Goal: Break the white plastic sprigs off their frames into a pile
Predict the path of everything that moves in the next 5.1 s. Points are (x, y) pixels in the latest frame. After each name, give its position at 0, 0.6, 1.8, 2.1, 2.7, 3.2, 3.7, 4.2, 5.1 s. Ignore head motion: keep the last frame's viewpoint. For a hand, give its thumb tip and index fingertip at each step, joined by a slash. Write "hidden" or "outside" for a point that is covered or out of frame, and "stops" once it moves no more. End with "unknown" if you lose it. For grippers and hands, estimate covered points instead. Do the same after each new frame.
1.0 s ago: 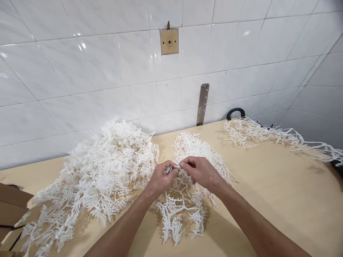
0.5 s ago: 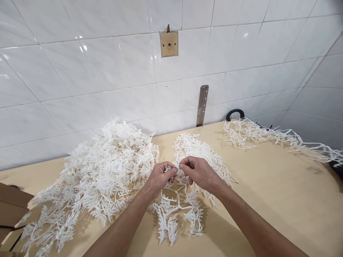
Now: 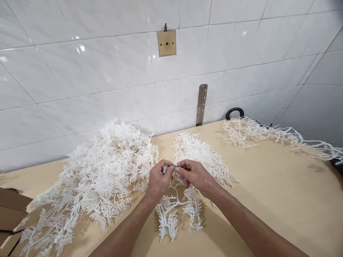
white plastic branched frame with sprigs: (178, 202) (180, 204) (182, 202) (181, 205) (182, 209) (182, 208) (181, 207) (182, 210) (181, 207)
left hand: (174, 166)/(174, 169) (178, 167)/(176, 169) (180, 170)/(179, 172) (178, 167)/(175, 170) (180, 172)/(175, 176) (178, 169)/(175, 173) (178, 167)/(177, 172) (178, 169)/(178, 173) (175, 168)/(175, 171)
right hand: (175, 167)/(177, 172) (180, 166)/(178, 168) (184, 165)/(184, 166) (186, 163)/(184, 160) (181, 167)/(179, 169) (180, 167)/(181, 170) (180, 167)/(179, 170) stops

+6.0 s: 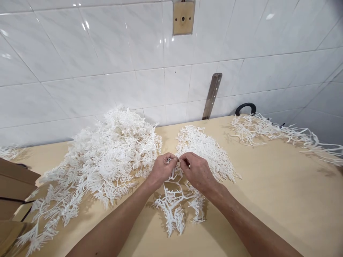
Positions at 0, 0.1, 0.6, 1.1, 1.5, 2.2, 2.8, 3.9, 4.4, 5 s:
white plastic branched frame with sprigs: (181, 196) (180, 196) (181, 198) (181, 195) (182, 196) (184, 199) (189, 199) (180, 194) (177, 199) (178, 198)
left hand: (179, 159)/(178, 164) (179, 159)/(179, 165) (177, 161)/(177, 166) (178, 158)/(177, 164) (182, 157)/(181, 164) (185, 161)/(182, 164) (193, 170)/(182, 151) (182, 155)/(177, 160) (187, 159)/(183, 174) (187, 163)/(181, 171)
right hand: (183, 160)/(181, 164) (182, 160)/(181, 164) (182, 161)/(181, 165) (190, 154)/(188, 157) (185, 155)/(182, 157) (201, 150)/(200, 151) (186, 161)/(185, 163) (187, 149)/(190, 156) (189, 148)/(191, 155) (183, 160)/(183, 154)

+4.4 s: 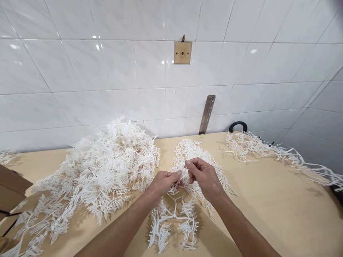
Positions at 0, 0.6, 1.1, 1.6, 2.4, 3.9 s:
left hand: (185, 172)/(181, 187) (185, 176)/(179, 185) (182, 172)/(177, 180) (180, 170)/(175, 179) (181, 171)/(175, 178) (179, 169)/(170, 175)
right hand: (187, 162)/(188, 168) (181, 173)/(181, 168) (183, 166)/(185, 174) (182, 168)/(181, 174) (181, 170)/(182, 177) (185, 172)/(187, 172)

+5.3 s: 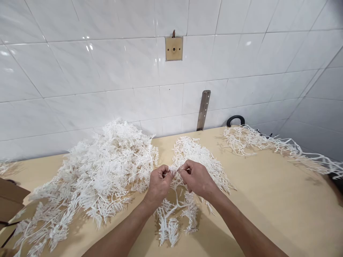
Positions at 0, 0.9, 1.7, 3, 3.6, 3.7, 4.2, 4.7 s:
white plastic branched frame with sprigs: (177, 205) (184, 214) (180, 211) (177, 209) (178, 214) (178, 213) (179, 212) (178, 209)
left hand: (176, 172)/(171, 179) (181, 175)/(174, 180) (179, 173)/(171, 179) (181, 177)/(178, 185) (181, 177)/(175, 185) (180, 177)/(173, 184) (181, 173)/(175, 181) (179, 175)/(176, 185)
right hand: (182, 173)/(183, 175) (190, 166)/(191, 168) (179, 171)/(180, 177) (178, 173)/(180, 178) (181, 170)/(183, 177) (180, 169)/(181, 176) (189, 165)/(191, 170) (186, 167)/(183, 167)

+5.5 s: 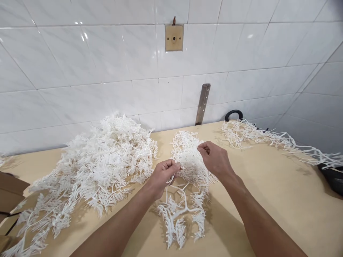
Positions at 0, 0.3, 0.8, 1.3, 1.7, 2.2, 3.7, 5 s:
white plastic branched frame with sprigs: (182, 206) (181, 204) (184, 201) (190, 193) (179, 181) (171, 185) (172, 180) (178, 176)
left hand: (182, 165)/(178, 172) (176, 162)/(177, 163) (180, 166)/(177, 159) (191, 179)/(189, 181) (180, 157)/(183, 164) (171, 148)/(173, 164) (168, 150)/(166, 155) (170, 158)/(173, 158)
right hand: (198, 148)/(197, 150) (189, 151)/(188, 157) (179, 170)/(182, 173) (186, 154)/(189, 161) (181, 165)/(181, 168) (181, 167)/(184, 173) (182, 156)/(180, 170) (182, 154)/(179, 163)

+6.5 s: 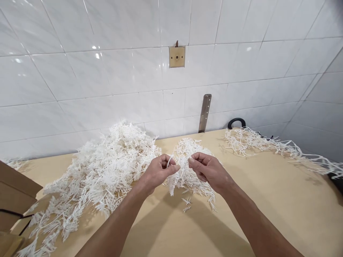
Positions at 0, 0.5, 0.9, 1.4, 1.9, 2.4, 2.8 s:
white plastic branched frame with sprigs: (180, 173) (179, 176) (181, 177) (178, 174) (183, 171) (182, 178) (174, 168)
left hand: (182, 166)/(175, 167) (184, 165)/(176, 173) (183, 168)/(181, 170) (176, 161)/(173, 162) (185, 165)/(180, 168) (183, 165)/(179, 171) (165, 157)/(166, 158)
right hand: (190, 160)/(192, 164) (188, 161)/(188, 169) (189, 161)/(189, 168) (191, 156)/(189, 162) (185, 161)/(185, 164) (191, 156)/(192, 164) (193, 155)/(188, 162)

